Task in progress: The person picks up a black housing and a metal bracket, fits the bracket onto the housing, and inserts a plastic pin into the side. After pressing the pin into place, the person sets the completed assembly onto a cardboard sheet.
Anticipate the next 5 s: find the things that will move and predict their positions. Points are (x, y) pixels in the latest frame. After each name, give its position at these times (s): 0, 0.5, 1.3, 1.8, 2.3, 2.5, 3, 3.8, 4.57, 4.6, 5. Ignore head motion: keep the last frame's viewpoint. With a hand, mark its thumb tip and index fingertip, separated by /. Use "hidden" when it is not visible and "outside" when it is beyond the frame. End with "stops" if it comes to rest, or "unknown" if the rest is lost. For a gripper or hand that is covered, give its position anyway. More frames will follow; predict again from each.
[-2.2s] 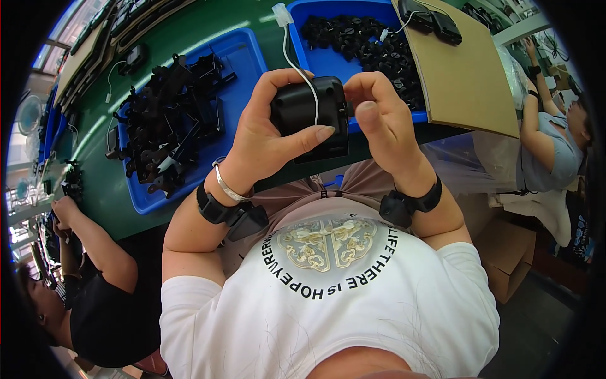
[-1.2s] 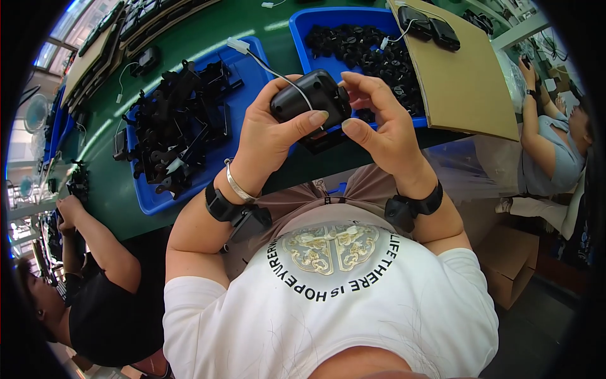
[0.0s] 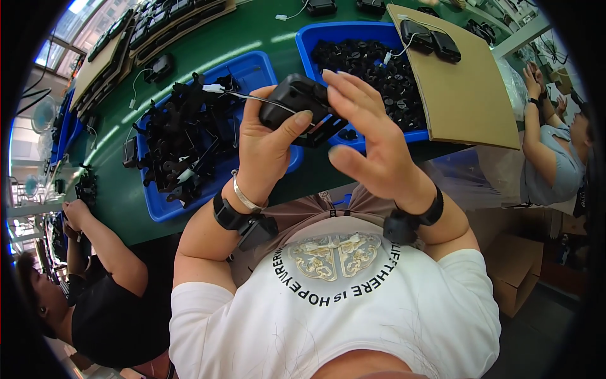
black housing with white cable and fitted bracket: (295, 104) (297, 102) (295, 99) (295, 102) (301, 104) (304, 105) (300, 107) (309, 110) (326, 186) (325, 189) (316, 177)
black knob-headed pin: (320, 93) (322, 90) (323, 90) (322, 91) (330, 97) (334, 103) (334, 102) (326, 92) hidden hidden hidden
left hand: (305, 113)/(284, 87) (307, 110)/(286, 82) (306, 115)/(282, 87) (307, 112)/(282, 83) (313, 118)/(288, 88) (316, 120)/(293, 90) (314, 120)/(284, 92) (305, 123)/(286, 86) (316, 197)/(322, 152) (317, 199)/(323, 152) (303, 181)/(307, 142)
right hand: (340, 170)/(332, 107) (334, 137)/(337, 90) (347, 152)/(332, 101) (345, 110)/(344, 71) (358, 126)/(336, 81) (334, 118)/(338, 85) (332, 118)/(336, 92) (341, 124)/(339, 95) (353, 74)/(347, 70) (353, 75)/(346, 71) (349, 72)/(339, 67)

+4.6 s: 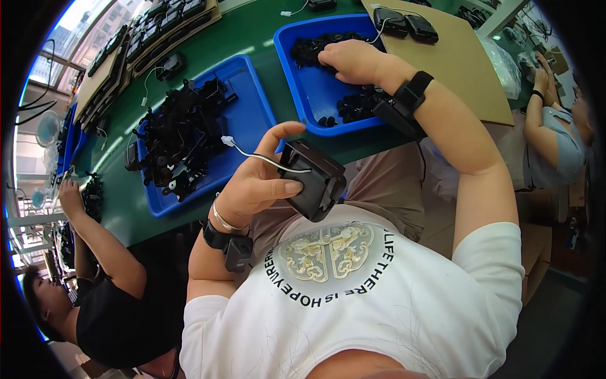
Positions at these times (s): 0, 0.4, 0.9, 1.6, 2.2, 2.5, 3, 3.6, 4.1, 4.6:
black housing with white cable and fitted bracket: (312, 178) (302, 167) (291, 153) (292, 150) (287, 152) (290, 153) (292, 152) (297, 150) (272, 133) (267, 130)
black knob-headed pin: hidden hidden (317, 142) (329, 144) (319, 140) (321, 142) (322, 143) (313, 128) (275, 119) (285, 115)
left hand: (303, 188)/(308, 143) (288, 171)/(291, 134) (277, 153)/(280, 128) (292, 154)/(277, 123) (287, 152)/(265, 118) (290, 154)/(270, 121) (293, 156)/(270, 122) (307, 162)/(293, 132) (285, 143)/(267, 127) (276, 140)/(260, 126)
right hand: (340, 68)/(333, 66) (335, 65)/(325, 62) (324, 150)/(316, 132) (319, 143)/(324, 144) (321, 146)/(320, 131) (319, 150)/(320, 134) (322, 140)/(324, 139) (320, 126)/(328, 138) (312, 196)/(287, 154) (309, 146)/(295, 109)

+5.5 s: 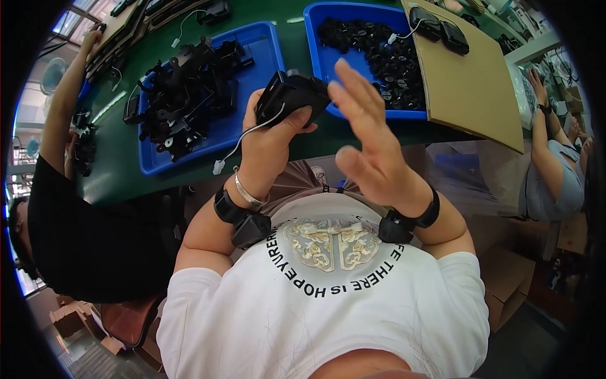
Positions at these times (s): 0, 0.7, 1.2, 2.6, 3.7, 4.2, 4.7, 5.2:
black housing with white cable and fitted bracket: (292, 99) (299, 102) (299, 94) (301, 98) (340, 122) (341, 122) (368, 85) outside
black knob-headed pin: (319, 86) (324, 89) hidden (331, 90) (371, 112) (372, 113) hidden hidden
left hand: (307, 111)/(290, 93) (312, 114)/(292, 92) (314, 106)/(295, 87) (314, 107)/(290, 85) (307, 107)/(324, 93) (305, 100)/(325, 91) (302, 70)/(322, 70) outside
right hand: (331, 143)/(325, 89) (339, 138)/(346, 70) unknown

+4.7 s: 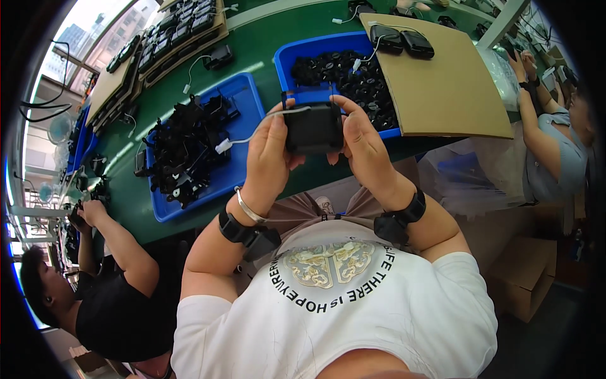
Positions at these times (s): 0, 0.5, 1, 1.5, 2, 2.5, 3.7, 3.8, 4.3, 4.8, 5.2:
black housing with white cable and fitted bracket: (313, 128) (266, 20) (293, 23) (293, 23) (293, 23) (293, 23) hidden hidden hidden hidden hidden
black housing with white cable: (386, 40) (386, 40) (377, 35) (378, 38) (321, 70) (262, 174) (264, 187) (267, 187) (278, 195) (281, 195) (278, 169)
black U-shaped metal bracket: hidden hidden hidden hidden hidden hidden (313, 169) (325, 201) (311, 227) (310, 220) (279, 207)
left hand: (276, 116)/(296, 111) (251, 21)/(251, 22) (272, 23)/(269, 29) (309, 64)/(312, 52) (321, 129)/(310, 94) (268, 168)/(271, 149) (260, 178)/(273, 160) (264, 176)/(276, 159) (279, 177)/(281, 157) (292, 179)/(293, 164) (280, 174)/(276, 154)
right hand: (352, 118)/(333, 101) (378, 156)/(370, 135) (382, 48)/(383, 23) (383, 52)/(376, 23) (333, 93)/(330, 52) (281, 164)/(258, 132) (327, 187)/(329, 163) (335, 216)/(336, 187) (325, 232)/(328, 207) (320, 226)/(324, 204) (296, 214)/(303, 200)

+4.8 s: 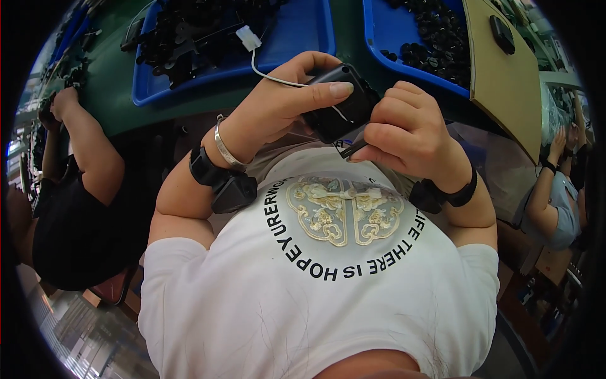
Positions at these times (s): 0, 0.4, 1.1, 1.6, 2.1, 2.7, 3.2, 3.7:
black housing with white cable: (337, 102) (331, 69) (330, 82) (323, 78) (328, 83) (332, 79) (332, 76) (339, 78)
black U-shaped metal bracket: (348, 150) (315, 118) (328, 124) (321, 120) (328, 125) (331, 122) (332, 119) (337, 122)
black knob-headed pin: hidden hidden hidden (403, 65) (372, 87) (373, 93) (375, 85) (381, 89)
left hand: (348, 88)/(342, 72) (338, 75)/(330, 51) (333, 82)/(322, 50) (326, 78)/(319, 49) (343, 87)/(326, 49) (348, 98)/(330, 46) (349, 86)/(328, 45) (354, 95)/(337, 44)
right hand: (358, 161)/(376, 137) (332, 134)/(351, 120) (404, 47)/(406, 36) (408, 77)/(403, 54) (370, 100)/(377, 80) (375, 87)/(371, 102) (374, 89)/(376, 74) (379, 87)/(378, 89)

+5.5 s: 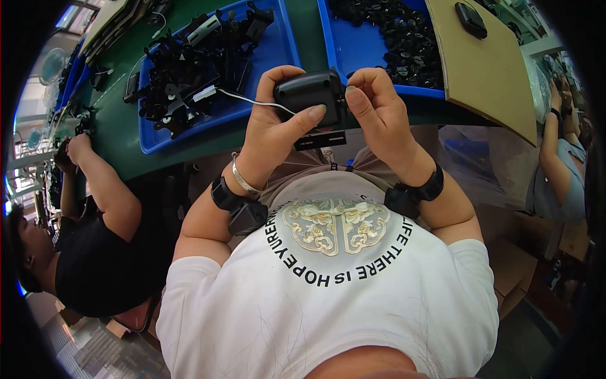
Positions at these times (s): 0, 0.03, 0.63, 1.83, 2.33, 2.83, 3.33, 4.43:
black housing with white cable: (309, 99) (309, 99) (311, 101) (322, 107) (313, 89) stops
black U-shaped metal bracket: (320, 140) (321, 140) (322, 139) (337, 142) (342, 111) (338, 110) (345, 98) (341, 117)
black knob-headed pin: (347, 96) (347, 95) (353, 102) (335, 95) (327, 73) (314, 75) (319, 74) (322, 77)
left hand: (324, 111)/(303, 74) (323, 111)/(303, 74) (322, 113)/(301, 74) (320, 120)/(314, 88) (320, 107)/(308, 75) stops
right hand: (343, 99)/(346, 98) (343, 97)/(346, 96) (345, 106)/(351, 105) (343, 125)/(340, 86) (330, 145)/(334, 81) (342, 128)/(336, 76) unknown

